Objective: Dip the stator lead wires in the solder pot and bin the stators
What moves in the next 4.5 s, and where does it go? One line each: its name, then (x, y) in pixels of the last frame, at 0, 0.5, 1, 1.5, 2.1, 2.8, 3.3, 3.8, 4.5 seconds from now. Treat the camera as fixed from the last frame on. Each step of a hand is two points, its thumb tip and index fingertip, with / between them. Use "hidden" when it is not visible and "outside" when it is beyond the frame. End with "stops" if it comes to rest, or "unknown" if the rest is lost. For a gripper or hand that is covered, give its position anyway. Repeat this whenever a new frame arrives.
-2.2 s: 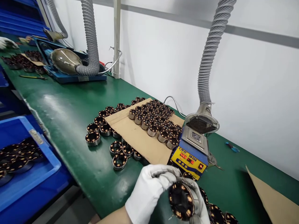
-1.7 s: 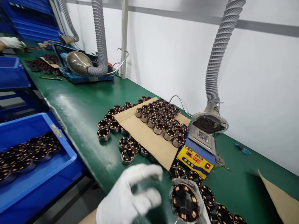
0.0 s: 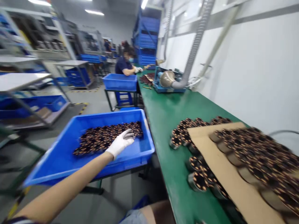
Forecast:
copper-wound ring stator: (198, 182) (206, 208) outside outside outside outside outside hidden outside
left hand: (136, 140)/(136, 133) (206, 218)/(212, 215) outside outside unknown

